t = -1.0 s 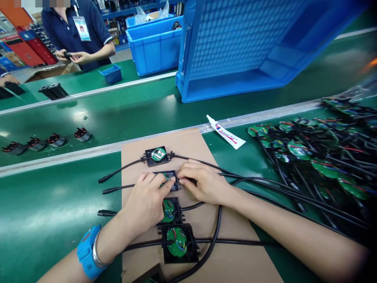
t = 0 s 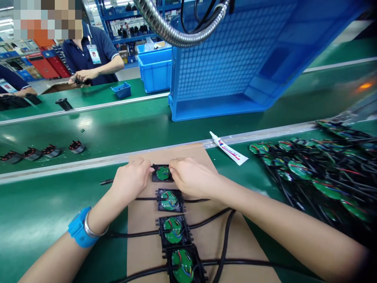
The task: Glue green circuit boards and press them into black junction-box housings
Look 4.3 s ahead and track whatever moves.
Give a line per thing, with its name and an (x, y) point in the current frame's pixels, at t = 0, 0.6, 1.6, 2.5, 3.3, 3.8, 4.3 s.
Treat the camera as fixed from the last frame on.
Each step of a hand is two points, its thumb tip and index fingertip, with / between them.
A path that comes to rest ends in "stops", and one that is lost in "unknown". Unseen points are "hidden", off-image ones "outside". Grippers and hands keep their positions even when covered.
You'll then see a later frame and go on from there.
left hand: (149, 167)/(147, 170) (147, 170)/(149, 169) (141, 179)/(154, 169) (155, 182)/(161, 182) (157, 181)/(168, 176) (157, 182)/(169, 173) outside/(139, 256)
right hand: (174, 171)/(175, 178) (169, 175)/(162, 174) (168, 178)/(162, 175) (178, 177)/(179, 184) (176, 173)/(174, 177) (176, 170)/(173, 173) (220, 276)/(210, 245)

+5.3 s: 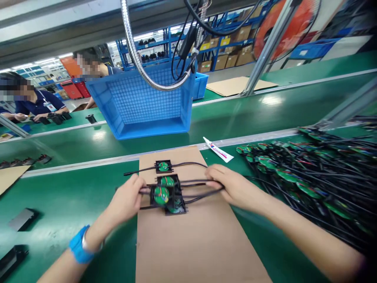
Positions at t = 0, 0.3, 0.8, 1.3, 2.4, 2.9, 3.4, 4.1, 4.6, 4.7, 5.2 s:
bunch of assembled junction boxes with cables: (167, 192) (167, 190) (168, 177) (208, 120) hidden hidden hidden (154, 135) stops
pair of black housings: (19, 238) (19, 238) (19, 238) (19, 238) (19, 238) (31, 235) (60, 224) (60, 228) (179, 225) (187, 232) (190, 220)
stack of black housings: hidden hidden hidden hidden hidden hidden outside (82, 242) (132, 183) (148, 176) (177, 173)
left hand: (138, 194)/(145, 194) (147, 216)/(151, 176) (140, 178)/(146, 176) (194, 129)/(191, 124) outside outside outside unknown
right hand: (213, 183)/(210, 188) (218, 198)/(204, 169) (250, 148)/(245, 149) (266, 76)/(271, 70) unknown

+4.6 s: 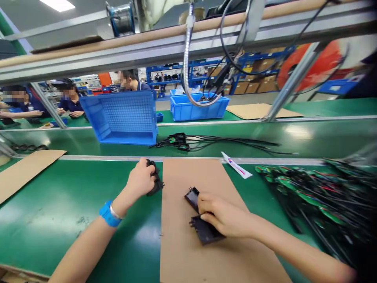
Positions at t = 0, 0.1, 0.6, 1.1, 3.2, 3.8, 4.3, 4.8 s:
pair of black housings: (201, 218) (208, 226) (208, 219) (202, 183) hidden (205, 234) stops
stack of black housings: (155, 179) (168, 176) (194, 180) (188, 156) (192, 187) stops
bundle of green circuit boards with cables: hidden hidden hidden hidden hidden (267, 147) (182, 156) (194, 150)
left hand: (153, 176)/(152, 176) (169, 174)/(168, 172) (196, 176)/(194, 169) (189, 156)/(190, 152) unknown
right hand: (205, 217)/(206, 224) (211, 224)/(213, 231) (209, 219)/(204, 221) (200, 205)/(192, 195) unknown

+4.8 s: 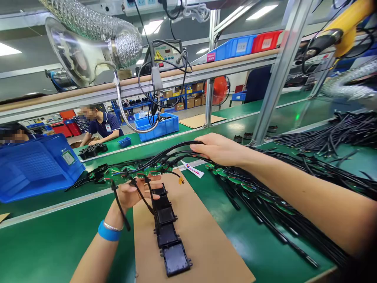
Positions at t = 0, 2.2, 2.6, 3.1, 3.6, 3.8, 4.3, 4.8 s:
bundle of green circuit boards with cables: (138, 171) (100, 187) (103, 185) (111, 189) (173, 228) (175, 230) hidden hidden
right hand: (189, 146)/(203, 154) (155, 198)/(149, 195) (151, 164)/(156, 160) unknown

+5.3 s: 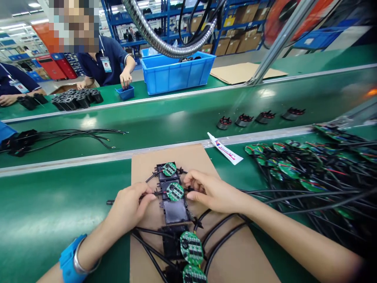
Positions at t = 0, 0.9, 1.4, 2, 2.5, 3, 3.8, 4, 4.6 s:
round green circuit board with cables: (191, 248) (192, 257) (176, 216) stops
round green circuit board with cables: (194, 275) (194, 275) (194, 275) outside outside (185, 266) (181, 252) stops
left hand: (151, 195)/(150, 200) (161, 233)/(163, 236) (145, 214)/(143, 222) outside/(169, 282) outside (156, 257)/(154, 259) outside outside outside
right hand: (188, 198)/(187, 188) (198, 268)/(200, 246) (197, 226)/(190, 213) outside outside (213, 238)/(215, 248) outside outside (236, 281)/outside

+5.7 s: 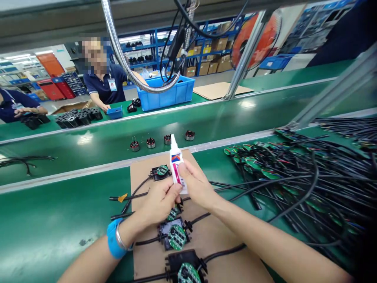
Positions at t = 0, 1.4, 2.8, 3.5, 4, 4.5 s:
white glue tube: (177, 167) (162, 172) (162, 158) (164, 151) (167, 151) (171, 154)
left hand: (181, 184)/(181, 193) (169, 184)/(169, 187) (145, 159)/(157, 167) (165, 196)/(169, 182) stops
right hand: (178, 165)/(174, 175) (169, 191)/(170, 204) (154, 154)/(143, 148) (145, 139)/(150, 150) (145, 140)/(152, 152) (152, 142)/(157, 154)

